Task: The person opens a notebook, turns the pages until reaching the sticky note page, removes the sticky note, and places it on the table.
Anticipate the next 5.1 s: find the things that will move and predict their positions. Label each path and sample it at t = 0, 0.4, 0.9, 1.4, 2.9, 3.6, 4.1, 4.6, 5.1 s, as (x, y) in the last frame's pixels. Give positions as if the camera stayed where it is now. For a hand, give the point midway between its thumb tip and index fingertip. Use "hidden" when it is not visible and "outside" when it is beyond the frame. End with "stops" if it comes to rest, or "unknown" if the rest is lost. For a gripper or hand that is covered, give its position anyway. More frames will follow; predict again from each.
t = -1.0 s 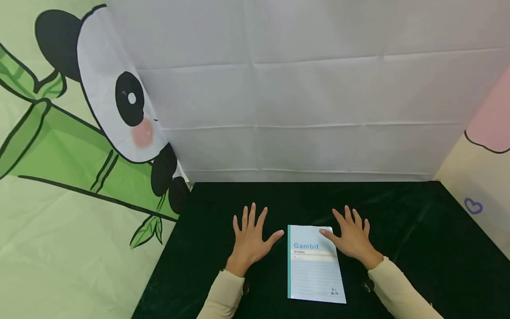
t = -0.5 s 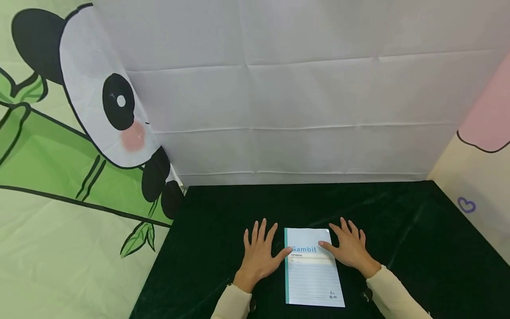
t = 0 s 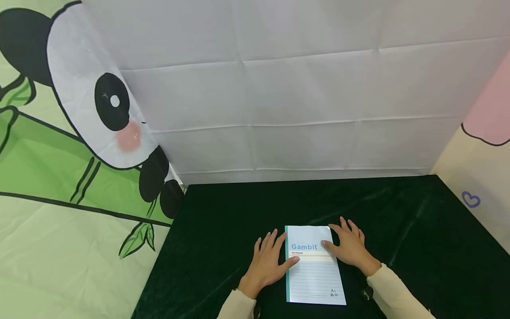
light blue lined notebook: (313, 264) (313, 264) (313, 265) (312, 267) (308, 266) (284, 263) stops
left hand: (284, 244) (288, 255) unknown
right hand: (320, 234) (318, 235) (321, 229) (320, 228) (320, 236) (305, 263) (301, 293) (308, 292) (309, 289)

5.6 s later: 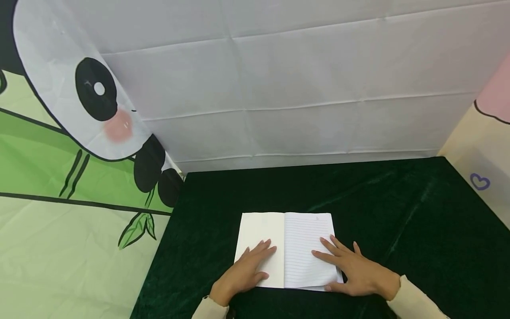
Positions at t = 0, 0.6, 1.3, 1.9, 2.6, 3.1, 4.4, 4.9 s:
left hand: (266, 262) (298, 271) (290, 263) (284, 251) (249, 246) (238, 255) (271, 264) (275, 263)
right hand: (310, 267) (311, 266) (315, 258) (317, 257) (317, 259) (317, 259) (315, 266) (314, 263)

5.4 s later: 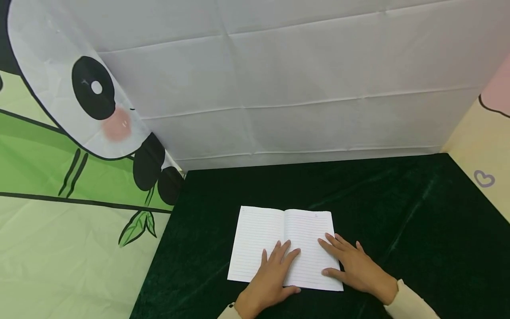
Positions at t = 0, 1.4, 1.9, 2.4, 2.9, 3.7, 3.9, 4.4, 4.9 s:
left hand: (293, 268) (295, 272) (302, 262) (319, 267) (286, 243) (242, 257) (240, 261) (242, 267) (287, 271)
right hand: (313, 255) (311, 259) (316, 259) (315, 251) (317, 253) (315, 272) (315, 272) (313, 269) (316, 272)

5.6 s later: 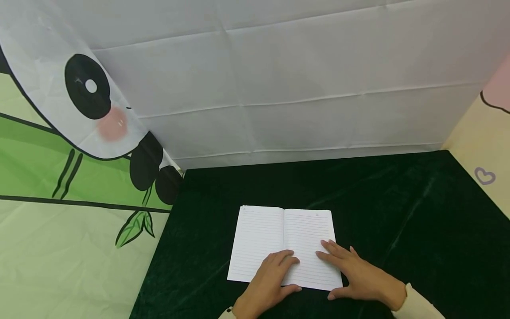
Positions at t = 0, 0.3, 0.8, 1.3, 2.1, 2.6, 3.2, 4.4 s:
left hand: (293, 273) (290, 272) (275, 270) (262, 260) (246, 249) (265, 264) (300, 269) (249, 255)

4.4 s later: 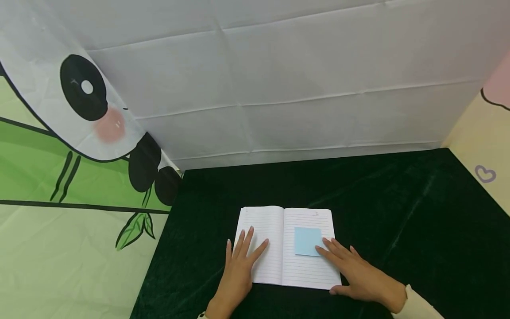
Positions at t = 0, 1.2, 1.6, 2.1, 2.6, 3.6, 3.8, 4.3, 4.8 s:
blue sticky note: (308, 242) (308, 242) (308, 242) (307, 235) (305, 234) (320, 231) (326, 228) (360, 216) (365, 220)
right hand: (315, 267) (295, 242) (290, 247) (292, 249) (301, 241) (324, 222) (331, 224) (360, 217) (356, 230)

